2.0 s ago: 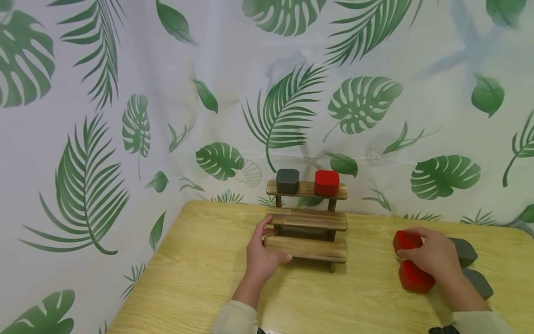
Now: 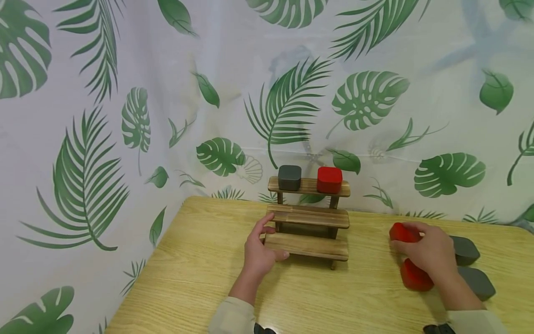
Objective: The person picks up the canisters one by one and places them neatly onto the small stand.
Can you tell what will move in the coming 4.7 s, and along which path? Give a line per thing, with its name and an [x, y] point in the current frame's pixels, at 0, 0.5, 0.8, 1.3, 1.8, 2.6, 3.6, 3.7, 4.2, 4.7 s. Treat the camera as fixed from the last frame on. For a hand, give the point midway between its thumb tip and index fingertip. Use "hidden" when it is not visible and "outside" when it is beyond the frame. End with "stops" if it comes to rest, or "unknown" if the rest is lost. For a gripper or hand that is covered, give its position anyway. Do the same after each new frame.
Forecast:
red canister: [405, 236] [398, 230] [394, 228] [385, 226] [376, 223] [360, 218] [337, 214] [335, 213] [324, 213] [312, 211]
right hand: [396, 228] [389, 222] [386, 219] [378, 217] [370, 214] [355, 209] [334, 207] [332, 207] [322, 208] [311, 206]

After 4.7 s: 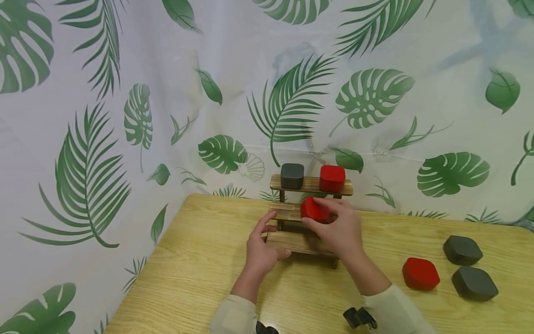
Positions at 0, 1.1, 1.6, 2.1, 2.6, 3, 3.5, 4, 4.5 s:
red canister: [315, 210] [293, 206] stops
right hand: [313, 205] [292, 202] [290, 201] [290, 200] [299, 203] [310, 209] [327, 212] [343, 217] [365, 225]

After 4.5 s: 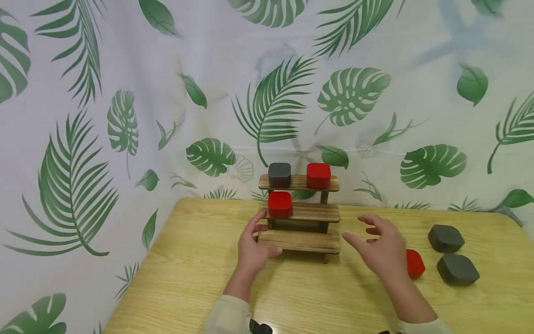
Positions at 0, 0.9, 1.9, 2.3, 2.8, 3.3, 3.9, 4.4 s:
red canister: [411, 263] [411, 263] [405, 260] [404, 258] [404, 257] [398, 252] [383, 240] [370, 227]
right hand: [352, 219] [380, 237] [393, 250] [395, 250] [393, 248] [387, 243] [375, 232] [364, 220]

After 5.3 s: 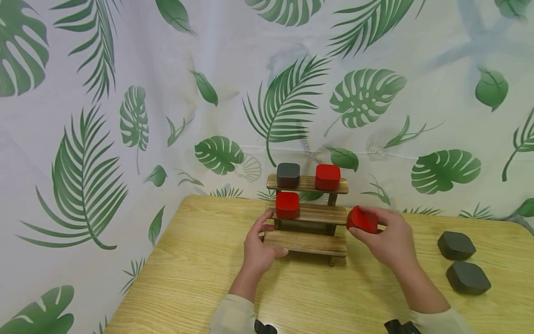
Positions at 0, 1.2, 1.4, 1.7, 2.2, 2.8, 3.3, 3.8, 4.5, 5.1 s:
red canister: [362, 221] [342, 213] [338, 212] [334, 210] [330, 208] stops
right hand: [357, 213] [339, 207] [335, 207] [331, 206] [327, 204] [326, 204] [332, 205] [345, 208] [368, 213] [387, 221]

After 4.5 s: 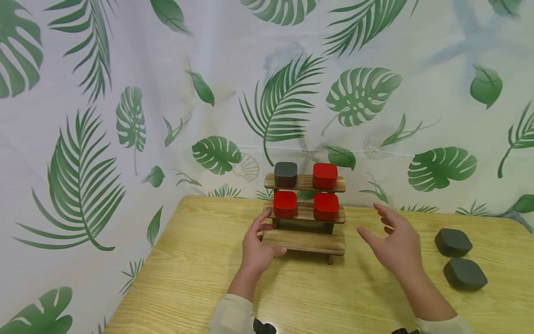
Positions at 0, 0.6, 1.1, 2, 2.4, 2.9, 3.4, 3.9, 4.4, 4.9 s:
dark gray canister: [465, 274] [465, 274] [465, 274] [465, 274] [465, 274] [465, 274] [461, 271] [460, 271] [454, 270] [445, 266]
right hand: [366, 211] [384, 219] [401, 227] [430, 239] [435, 246] [443, 252] [444, 258] [443, 258] [438, 256] [429, 251]

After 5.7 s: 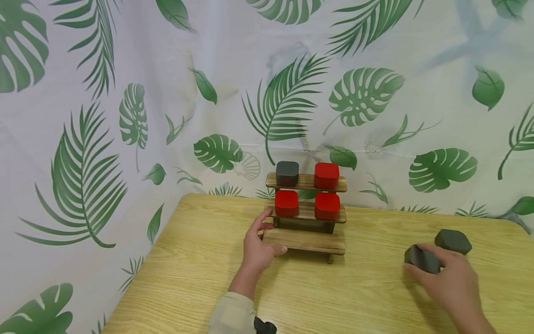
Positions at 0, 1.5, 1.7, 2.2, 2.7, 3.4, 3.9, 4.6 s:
dark gray canister: [422, 260] [385, 251] [380, 250] [364, 249] [352, 248] [338, 245] [330, 244] [317, 242]
right hand: [407, 247] [373, 240] [369, 240] [355, 239] [345, 238] [334, 236] [325, 234] [314, 233]

